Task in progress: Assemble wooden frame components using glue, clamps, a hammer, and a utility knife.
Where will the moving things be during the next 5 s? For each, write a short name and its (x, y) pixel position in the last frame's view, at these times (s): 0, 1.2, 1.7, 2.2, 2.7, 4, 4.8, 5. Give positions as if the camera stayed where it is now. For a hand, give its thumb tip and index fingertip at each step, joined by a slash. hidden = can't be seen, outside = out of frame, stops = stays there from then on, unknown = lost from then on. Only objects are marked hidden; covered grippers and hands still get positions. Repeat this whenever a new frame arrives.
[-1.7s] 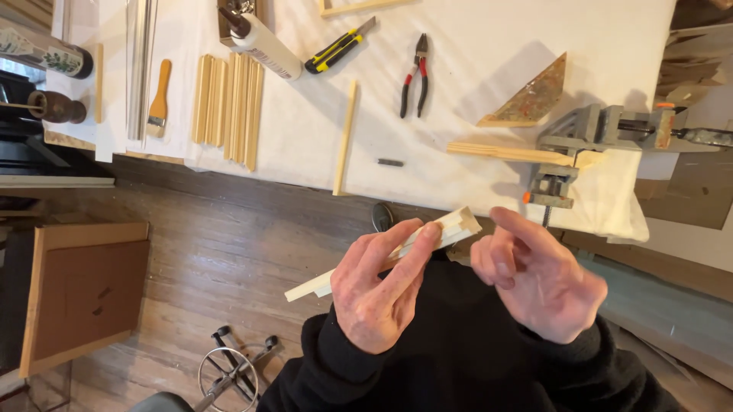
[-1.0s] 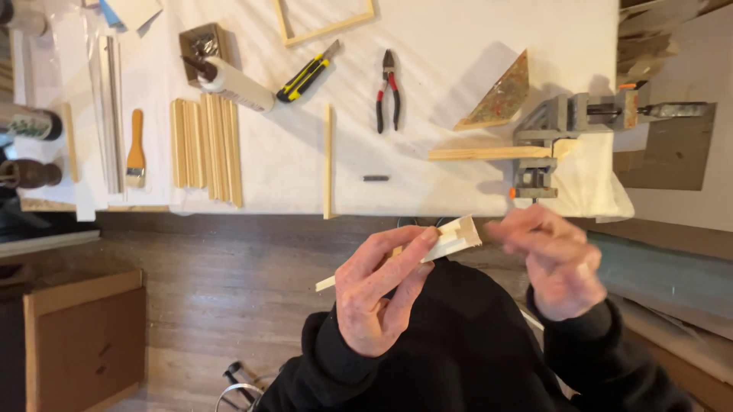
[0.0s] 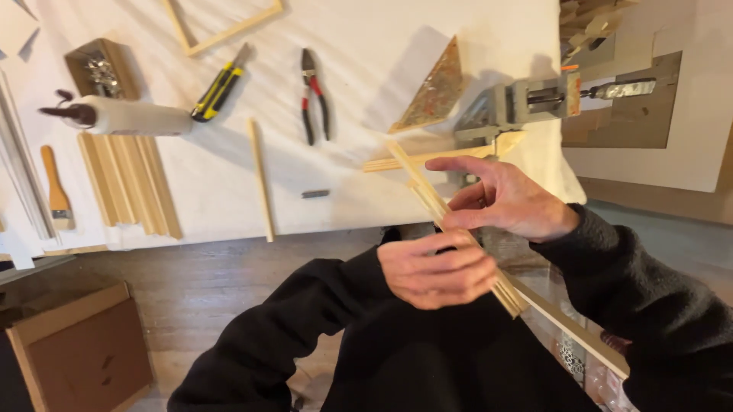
long thin wooden strip: (451, 222) (502, 53) (496, 38) (502, 56) (496, 53) (501, 65) stops
short mitred wooden piece: (464, 250) (423, 166) (428, 169) (428, 169) (428, 169) (428, 174) stops
paint-stained triangular block: (438, 94) (438, 94) (432, 92) (458, 93) (474, 101) (485, 110) (476, 115) (468, 124)
left hand: (466, 283)/(495, 274) (448, 167)/(444, 143) (433, 128)/(402, 99) (428, 130)/(429, 110) (444, 134)/(446, 116) (399, 176)/(413, 149) (392, 178)/(413, 153) (392, 179)/(412, 152)
right hand: (451, 225)/(429, 169) (487, 56)/(493, 33) (469, 96)/(448, 73) (509, 68)/(530, 29) (502, 67)/(517, 26) (499, 130)/(520, 75) (476, 145)/(507, 81) (474, 154)/(473, 82)

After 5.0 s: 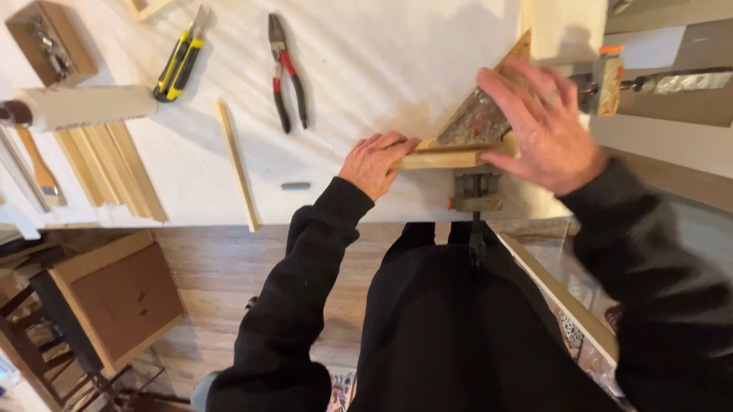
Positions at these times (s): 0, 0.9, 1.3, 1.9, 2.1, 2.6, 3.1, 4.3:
long thin wooden strip: (528, 34) (528, 34) (528, 34) (528, 34) (528, 34) (528, 34) (528, 34) (543, 28)
short mitred wooden piece: (433, 159) (430, 158) (434, 158) (469, 158) (471, 162) (464, 163) stops
paint-stained triangular block: (481, 114) (508, 63) (487, 103) stops
black clamp screw handle: (478, 251) (478, 251) (478, 251) (476, 257) (475, 258) (467, 262) (465, 266) (470, 255)
left hand: (390, 169)/(414, 140) (387, 167)/(409, 142) (386, 172)/(397, 145) (447, 175)/(471, 160) (456, 176)/(471, 162) (467, 176)/(464, 166) (466, 177)/(462, 167) (519, 166)/(539, 137)
right hand: (484, 153)/(487, 69) (470, 141)/(420, 100) (552, 106)/(562, 56) (462, 264)/(490, 248) (474, 264)/(480, 251) (468, 268)/(470, 258) (477, 259)/(458, 258) (548, 14)/(556, 1)

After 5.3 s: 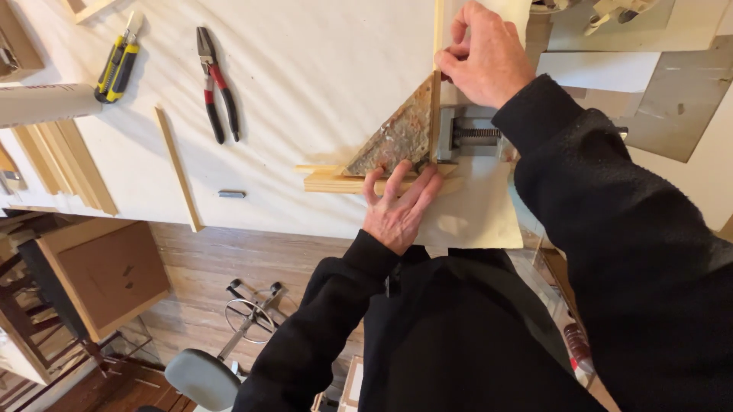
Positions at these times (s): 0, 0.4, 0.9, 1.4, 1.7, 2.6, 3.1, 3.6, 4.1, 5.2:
left hand: (416, 204)/(437, 174) (414, 195)/(432, 169) (417, 197)/(434, 164) (414, 193)/(429, 164) (417, 194)/(430, 165) (418, 199)/(433, 170) (416, 199)/(430, 170) (414, 197)/(429, 170) (406, 196)/(430, 163) (322, 172)/(332, 146)
right hand: (442, 53)/(460, 43) (439, 55)/(457, 36) (457, 72)/(469, 50) (584, 131)/(591, 126) (573, 139)/(584, 116) (594, 121)/(594, 137) (583, 123)/(579, 131) (541, 141)/(563, 128) (416, 277)/(393, 272) (363, 213)/(434, 194)

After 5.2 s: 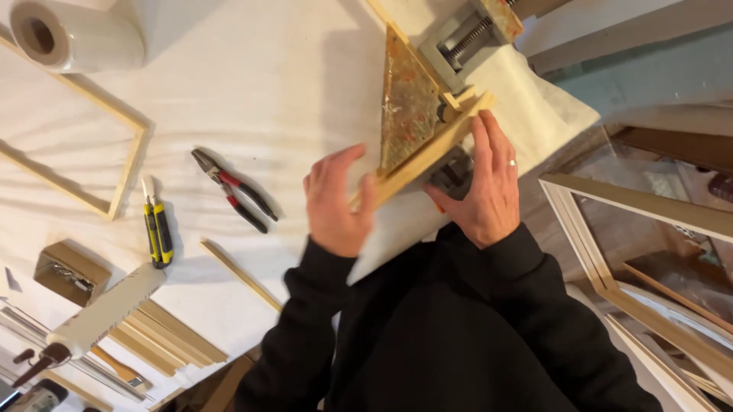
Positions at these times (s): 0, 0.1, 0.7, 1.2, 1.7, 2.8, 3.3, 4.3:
short mitred wooden piece: (426, 156) (426, 156) (413, 169) (414, 169) (415, 169) (408, 179) stops
left hand: (375, 178)/(369, 150) (362, 185)/(364, 164) (372, 182)/(382, 164) (367, 187)/(379, 165) (368, 184)/(379, 162) (367, 184)/(375, 161) stops
right hand: (433, 192)/(483, 122) (432, 188)/(481, 116) (436, 179)/(458, 130) (440, 179)/(461, 133) (441, 179)/(460, 133) (476, 105)/(500, 98) (488, 93)/(502, 83) (500, 95)/(519, 86)

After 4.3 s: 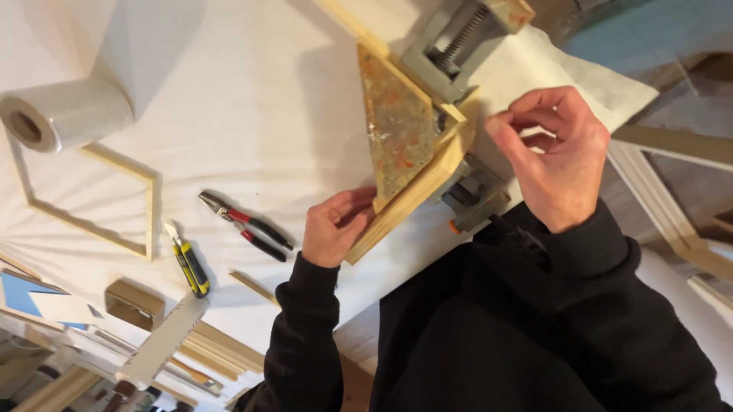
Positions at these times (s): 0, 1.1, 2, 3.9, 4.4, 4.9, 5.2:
short mitred wooden piece: (412, 197) (408, 198) (404, 200) (431, 235) stops
black clamp screw handle: (527, 244) (527, 244) (522, 251) (536, 234) (556, 214) hidden hidden
small gray strip of metal fasteners: hidden hidden hidden (360, 285) (359, 266) (449, 322) (484, 353)
left hand: (365, 212)/(370, 187) (366, 215)/(372, 193) (363, 219)/(370, 195) (550, 224)/(550, 236) (364, 281)/(351, 274) (441, 356)/(435, 343) (474, 381)/(473, 365)
right hand: (494, 117)/(515, 105) (526, 257)/(538, 234) (529, 254)/(527, 240) (582, 24)/outside (667, 102)/(650, 105) (477, 342)/(460, 340) (485, 371)/(469, 369)

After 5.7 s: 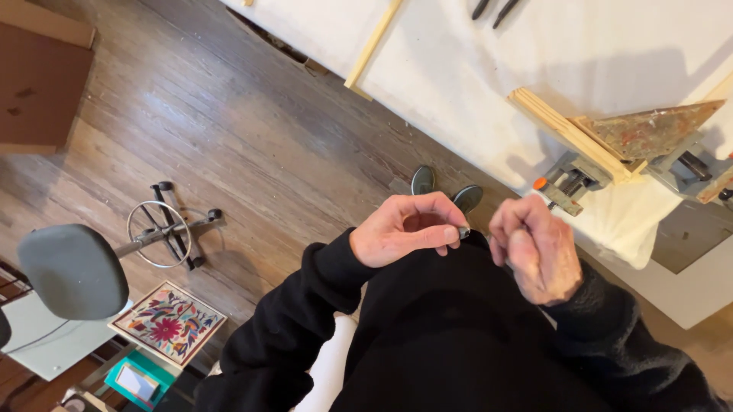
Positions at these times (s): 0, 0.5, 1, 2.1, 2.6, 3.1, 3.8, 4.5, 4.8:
small gray strip of metal fasteners: (463, 232) (467, 254) (459, 246) (462, 240) (456, 242) (456, 244) (444, 236) (458, 252) (467, 252)
left hand: (451, 233)/(465, 230) (453, 261)/(463, 247) (448, 256)/(456, 243) (447, 240)/(462, 238) (445, 251)/(454, 238) (445, 249)/(453, 243) (434, 245)/(441, 231) (448, 253)/(455, 245) (457, 254)/(465, 245)
right hand: (517, 227)/(513, 231) (483, 262)/(481, 246) (494, 266)/(501, 256) (472, 243)/(471, 230) (498, 237)/(494, 240) (468, 246)/(464, 234) (465, 248)/(464, 221) (474, 255)/(460, 238) (481, 255)/(476, 240)

